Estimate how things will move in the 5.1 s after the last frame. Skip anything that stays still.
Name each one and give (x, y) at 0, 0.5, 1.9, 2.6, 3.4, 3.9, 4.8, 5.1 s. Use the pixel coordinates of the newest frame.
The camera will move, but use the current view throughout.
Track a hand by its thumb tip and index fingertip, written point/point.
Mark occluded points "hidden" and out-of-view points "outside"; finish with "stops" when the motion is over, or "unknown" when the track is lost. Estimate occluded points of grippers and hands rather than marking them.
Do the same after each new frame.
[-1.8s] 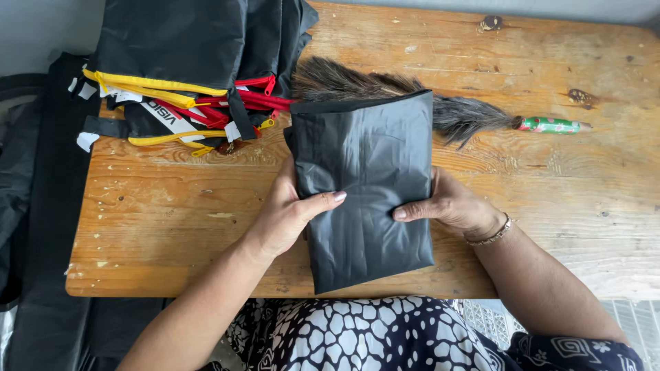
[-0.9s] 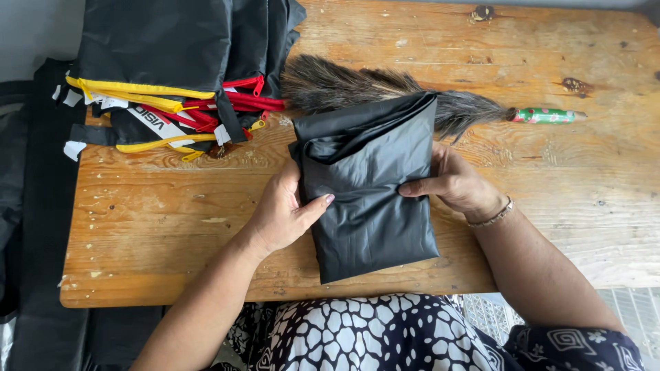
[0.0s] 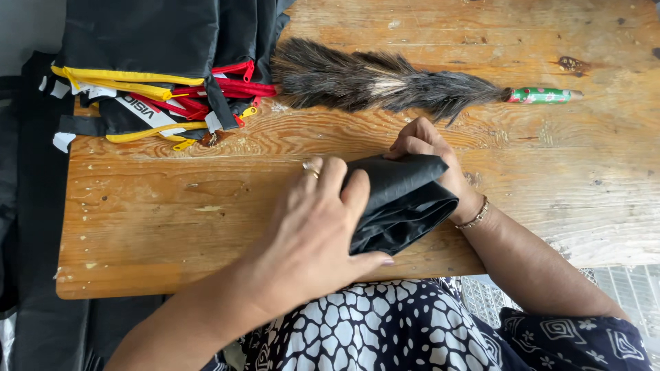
black folded waterproof fabric: (387, 203) (373, 203) (357, 184) (375, 257) (360, 213) (357, 225) (349, 227) (348, 223)
left hand: (389, 265)/(359, 191) (369, 247)/(372, 178) (328, 205)/(286, 178) outside/(377, 331) (341, 276)/(317, 303) (323, 276)/(352, 260) (335, 249)/(356, 260) (338, 245)/(357, 253)
right hand: (397, 149)/(399, 156) (392, 174)/(376, 144) (398, 206)/(398, 195) (441, 313)/(438, 319) (433, 249)/(467, 163) (426, 322)/(411, 239) (433, 352)/(397, 276) (433, 319)/(396, 267)

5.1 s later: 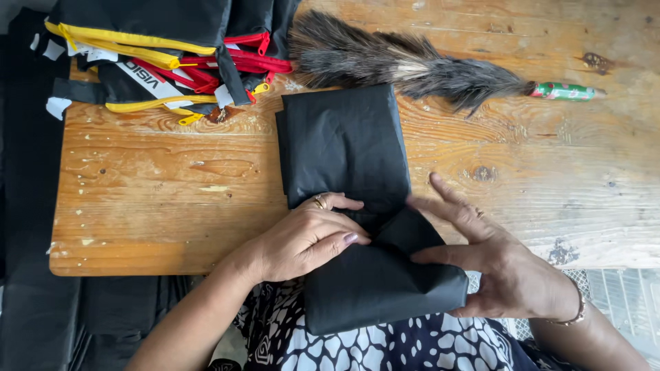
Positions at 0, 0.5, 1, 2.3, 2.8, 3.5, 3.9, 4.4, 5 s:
black folded waterproof fabric: (363, 214) (370, 206) (367, 201) (338, 197) (330, 202) (343, 194) (338, 159) (347, 188) (369, 191)
left hand: (352, 236)/(369, 245) (297, 191)/(348, 193) (366, 263)/(339, 224) (323, 255)/(281, 210) (302, 232)/(286, 206) (347, 233)/(337, 177) (371, 171)/(360, 125) (382, 196)/(359, 157) (408, 200)/(404, 133)
right hand: (453, 318)/(412, 262) (446, 243)/(437, 236) (444, 216)/(418, 206) (396, 231)/(412, 178) (381, 239)/(396, 178) (351, 149)/(392, 146) (389, 143)/(389, 148) (389, 208)/(388, 229) (399, 151)/(394, 112)

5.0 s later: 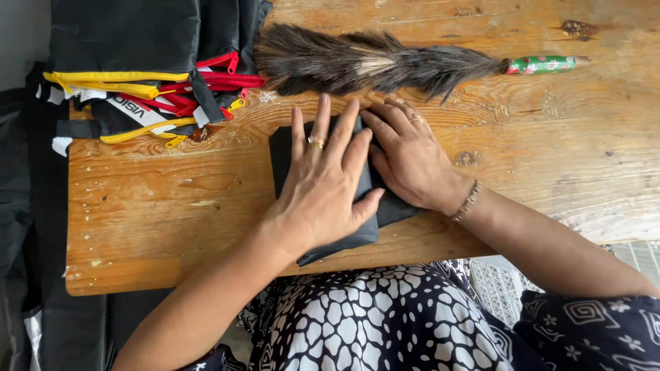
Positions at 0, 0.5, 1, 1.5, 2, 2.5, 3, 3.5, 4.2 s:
black folded waterproof fabric: (342, 188) (347, 174) (339, 159) (347, 166) (362, 157) (403, 150) (397, 147) (362, 155) (365, 155)
left hand: (381, 193)/(368, 128) (361, 245)/(371, 148) (338, 231)/(342, 130) (342, 234)/(334, 139) (334, 226)/(329, 154) (305, 195)/(327, 152) (308, 191)/(331, 149) (293, 202)/(321, 152) (387, 183)/(373, 135)
right hand: (368, 146)/(359, 110) (363, 149)/(371, 119) (359, 232)/(347, 150) (394, 197)/(396, 151) (443, 196)/(431, 140) (483, 179)/(481, 172) (472, 182)/(479, 181) (456, 189)/(426, 152) (456, 199)/(412, 160)

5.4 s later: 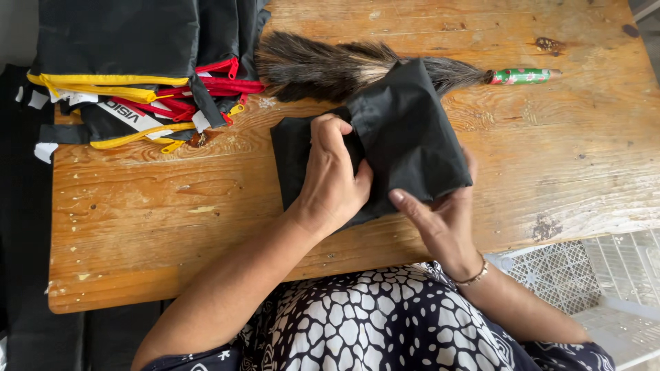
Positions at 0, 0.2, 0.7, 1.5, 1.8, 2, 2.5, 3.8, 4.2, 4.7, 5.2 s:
black folded waterproof fabric: (373, 146) (378, 146) (349, 148) (340, 177) (332, 175) (332, 173) (367, 160) (343, 175) (359, 168) (353, 168) (350, 179)
left hand: (362, 163)/(350, 130) (357, 160)/(353, 124) (368, 155)/(363, 123) (369, 108)/(328, 125) (318, 92)/(318, 121) (296, 125)/(262, 133) (347, 135)/(337, 130) (369, 155)/(354, 95) (361, 161)/(316, 147) (335, 135)/(305, 158) (341, 155)/(309, 180)
right hand: (394, 193)/(446, 141) (391, 179)/(410, 152) (383, 196)/(370, 148) (357, 226)/(321, 205) (343, 236)/(306, 214) (370, 211)/(355, 189) (364, 228)/(329, 210) (367, 123)/(383, 116) (362, 113)/(385, 122) (377, 122)/(385, 128) (372, 101)/(370, 109)

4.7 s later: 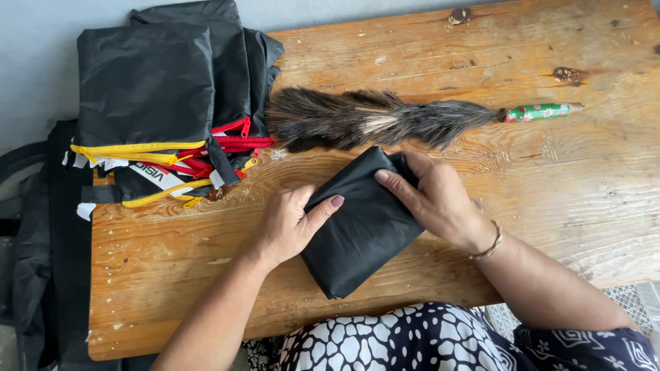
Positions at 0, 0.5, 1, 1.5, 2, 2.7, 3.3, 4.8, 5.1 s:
black folded waterproof fabric: (361, 223) (358, 234) (354, 241) (350, 239) (351, 240) (351, 241) (375, 220) (356, 221) (358, 226)
left hand: (341, 195)/(313, 215) (348, 213)/(318, 237) (346, 220)/(319, 223) (348, 217)/(324, 232) (353, 219)/(316, 232) (372, 245)/(335, 221) (348, 250)/(344, 203) (372, 221)/(364, 156) (382, 243)/(368, 161)
right hand: (383, 176)/(393, 178) (377, 157)/(378, 159) (371, 178)/(392, 192) (368, 167)/(390, 187) (354, 207)/(371, 161) (358, 215)/(377, 178) (416, 237)/(397, 204) (349, 227)/(361, 162) (362, 214)/(373, 158)

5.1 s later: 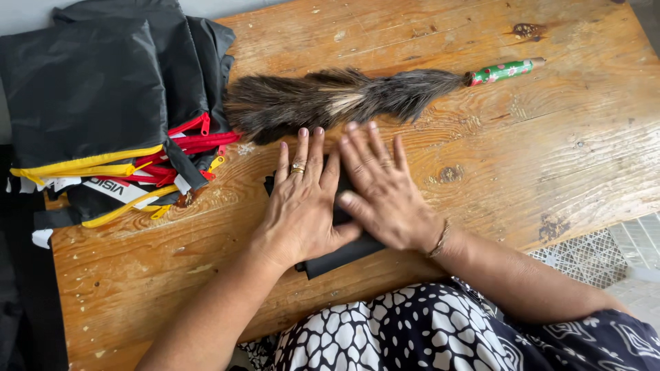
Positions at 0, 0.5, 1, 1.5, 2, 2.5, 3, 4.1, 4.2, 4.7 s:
black folded waterproof fabric: (335, 211) (344, 208) (343, 207) (352, 202) (380, 213) (374, 185) (370, 210) (358, 215) (356, 215) (347, 205)
left hand: (363, 224)/(336, 143) (361, 220)/(342, 145) (377, 234)/(329, 150) (346, 185)/(307, 155) (372, 231)/(353, 146) (349, 286)/(271, 145) (369, 262)/(300, 200) (364, 248)/(314, 221) (355, 246)/(285, 212) (350, 242)/(277, 197)
right hand: (337, 198)/(341, 139) (307, 234)/(309, 158) (358, 191)/(388, 134) (378, 193)/(418, 135) (383, 255)/(362, 145) (397, 214)/(393, 163) (413, 273)/(439, 184) (388, 240)/(408, 194) (381, 238)/(412, 190) (384, 254)/(417, 191)

